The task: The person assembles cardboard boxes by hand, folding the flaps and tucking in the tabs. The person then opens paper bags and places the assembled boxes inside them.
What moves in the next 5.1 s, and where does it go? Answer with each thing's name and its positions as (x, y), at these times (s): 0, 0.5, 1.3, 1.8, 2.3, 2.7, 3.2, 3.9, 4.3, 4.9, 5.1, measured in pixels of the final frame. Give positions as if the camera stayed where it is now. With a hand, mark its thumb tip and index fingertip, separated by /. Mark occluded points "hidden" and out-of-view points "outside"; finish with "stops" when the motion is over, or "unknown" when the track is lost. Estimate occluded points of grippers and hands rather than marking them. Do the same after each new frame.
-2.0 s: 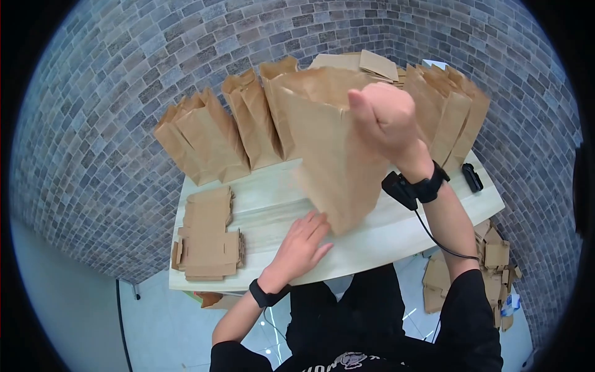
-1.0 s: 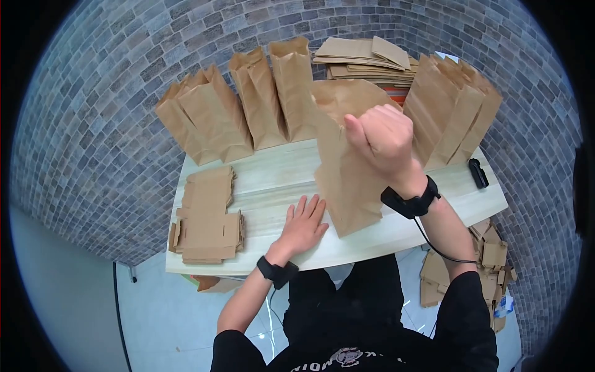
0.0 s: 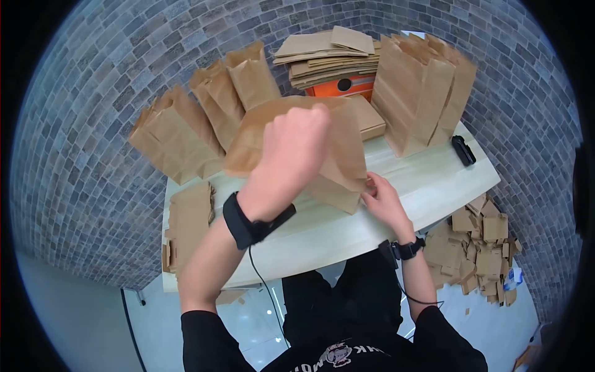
open brown paper bag: (311, 156) (312, 117) (267, 155) (254, 175) (248, 189) (275, 168) (299, 157) (270, 155) (269, 162) (273, 159) (279, 156)
left hand: (322, 128)/(312, 128) (303, 66)/(284, 75) (192, 84)/(199, 82) (188, 150)/(184, 135) (191, 145)/(186, 141) (189, 151)/(193, 151) (290, 99)/(275, 63) (239, 97)/(211, 120) (191, 97)/(179, 124) (205, 93)/(192, 126) (201, 90)/(189, 122)
right hand: (364, 192)/(369, 173) (348, 185)/(347, 197) (370, 186)/(356, 201) (313, 199)/(299, 208) (313, 213)/(311, 219) (336, 196)/(334, 202) (327, 202)/(332, 205) (319, 212)/(318, 224) (334, 201)/(328, 214) (324, 218)/(317, 224) (334, 208)/(325, 216)

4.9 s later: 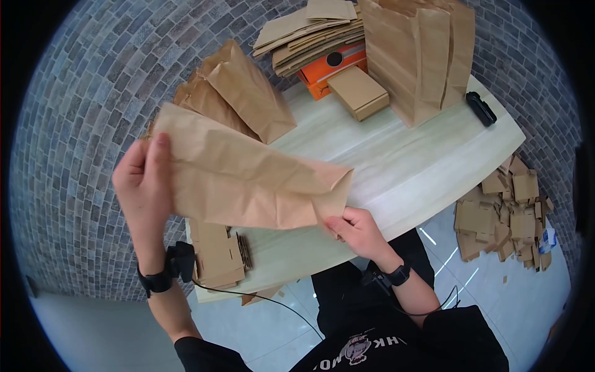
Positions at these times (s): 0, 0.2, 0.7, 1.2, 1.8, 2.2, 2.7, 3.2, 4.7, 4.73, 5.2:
open brown paper bag: (249, 175) (256, 169) (261, 179) (257, 192) (253, 181) (259, 168) (226, 167) (202, 172) (273, 198) (274, 197) (251, 182)
small closed cardboard box: (358, 89) (358, 89) (358, 89) (358, 89) (358, 89) (358, 89) (350, 86) (367, 73) (244, 184) (246, 181) (256, 215)
left hand: (157, 131)/(158, 165) (157, 126)/(158, 160) (180, 137)/(178, 161) (200, 138)/(203, 154) (181, 217)/(185, 201) (209, 202)/(205, 179) (228, 231)/(209, 195) (162, 174)/(148, 138) (226, 202)/(229, 188) (227, 197)/(232, 185) (242, 228)/(251, 203)
right hand: (328, 220)/(324, 226) (337, 208)/(330, 216) (341, 176)/(349, 190) (343, 182)/(351, 193) (352, 220)/(349, 227) (364, 200)/(362, 207) (343, 109)/(361, 79) (371, 112)/(392, 67) (246, 125)/(264, 116) (246, 124)/(265, 114) (265, 120)/(279, 126)

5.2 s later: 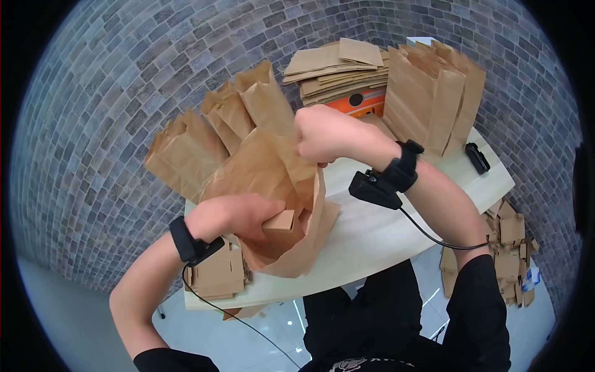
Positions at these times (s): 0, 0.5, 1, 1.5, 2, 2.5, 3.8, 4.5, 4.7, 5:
open brown paper bag: (274, 200) (285, 209) (280, 197) (280, 197) (280, 197) (280, 197) (287, 188) (281, 187) (301, 170) (354, 137)
small closed cardboard box: (279, 231) (267, 227) (256, 223) (256, 223) (256, 223) (256, 223) (256, 223) (256, 223) hidden hidden
small closed cardboard box: (375, 126) (375, 126) (375, 126) (367, 132) (366, 151) (305, 93) (273, 208) (280, 201) hidden hidden
left hand: (266, 240)/(275, 219) (282, 241)/(288, 231) (250, 221)/(265, 200) (224, 199)/(228, 179) (187, 209)/(190, 186) (273, 166)/(226, 10) (260, 199)/(274, 169) (241, 225)/(245, 216) (281, 202)/(277, 198) (359, 144)/(354, 144)
right hand: (308, 147)/(319, 155) (328, 136)/(333, 146) (303, 129)/(323, 135) (365, 148)/(378, 135) (382, 164)/(393, 146) (388, 71)/(337, 85) (298, 116)/(305, 116) (356, 197)/(356, 195) (369, 211)/(367, 202) (394, 203)/(396, 186)

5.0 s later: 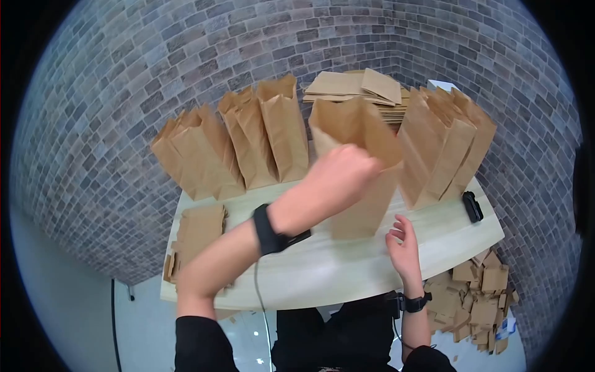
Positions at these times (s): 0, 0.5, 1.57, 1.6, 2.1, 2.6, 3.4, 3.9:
open brown paper bag: (361, 167) (396, 154) (393, 150) stops
folded brown paper bag: (354, 85) (354, 85) (354, 85) (354, 85) (358, 85) (361, 84) outside (272, 175)
left hand: (367, 177)/(362, 176) (417, 137)/(415, 130) (327, 86)/(313, 83) (327, 87)/(313, 82) (334, 87)/(316, 80) (332, 87)/(320, 80) outside (237, 119)/(255, 111)
right hand: (386, 237)/(390, 222) (379, 249)/(379, 240) (327, 221)/(320, 223) (327, 222)/(320, 224) (326, 222)/(318, 224) (326, 223)/(318, 225) (322, 213)/(316, 213) (291, 209)/(296, 223)

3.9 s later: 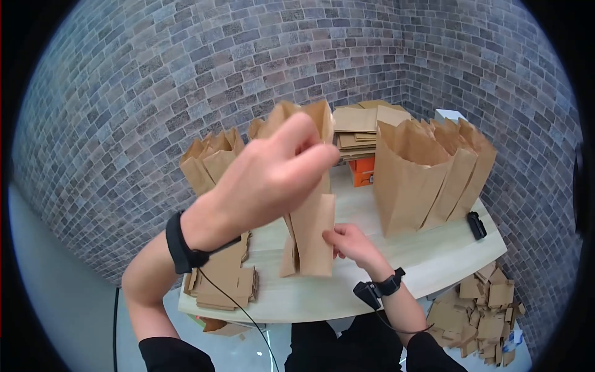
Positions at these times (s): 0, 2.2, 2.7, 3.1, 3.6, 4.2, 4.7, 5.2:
folded brown paper bag: (307, 200) (371, 114) (360, 115) stops
foldable cardboard box blank: (223, 276) (223, 276) (223, 276) (222, 267) (259, 243) (335, 242) stops
left hand: (307, 158)/(326, 154) (206, 316)/(205, 312) (192, 280)/(188, 279) (189, 263)/(188, 264) (225, 241)/(230, 224) (314, 251)/(315, 235) (312, 256)/(304, 233) (310, 256)/(303, 228)
right hand: (322, 229)/(324, 242) (411, 111)/(411, 110) (302, 116)/(310, 112) (306, 260)/(309, 259) (331, 243)/(316, 252) (360, 245)/(350, 232) (358, 249)/(349, 225) (359, 245)/(353, 219)

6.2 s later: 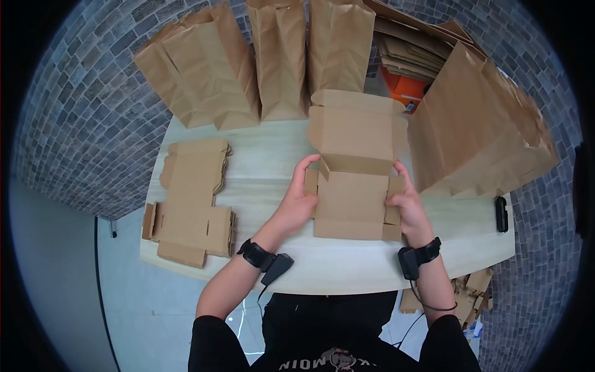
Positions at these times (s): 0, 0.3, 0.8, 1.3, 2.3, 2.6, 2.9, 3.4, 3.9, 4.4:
foldable cardboard box blank: (355, 181) (356, 193) (363, 208) (365, 209) (357, 215) (355, 221) (347, 205) (362, 207) (362, 188) (360, 197)
left hand: (317, 201)/(318, 155) (313, 193)/(317, 161) (318, 175)/(324, 170) (311, 174)/(322, 175) (320, 186)/(333, 180) (332, 198)/(341, 185) (316, 185)/(329, 177) (296, 170)/(324, 174) (331, 196)/(328, 166) (325, 199)/(326, 168)
right hand: (388, 203)/(387, 161) (390, 196)/(390, 170) (393, 180)/(382, 170) (404, 181)/(387, 157) (391, 193)/(386, 184) (375, 196)/(368, 177) (386, 201)/(370, 166) (398, 224)/(380, 164) (406, 192)/(391, 157) (396, 192)/(382, 160)

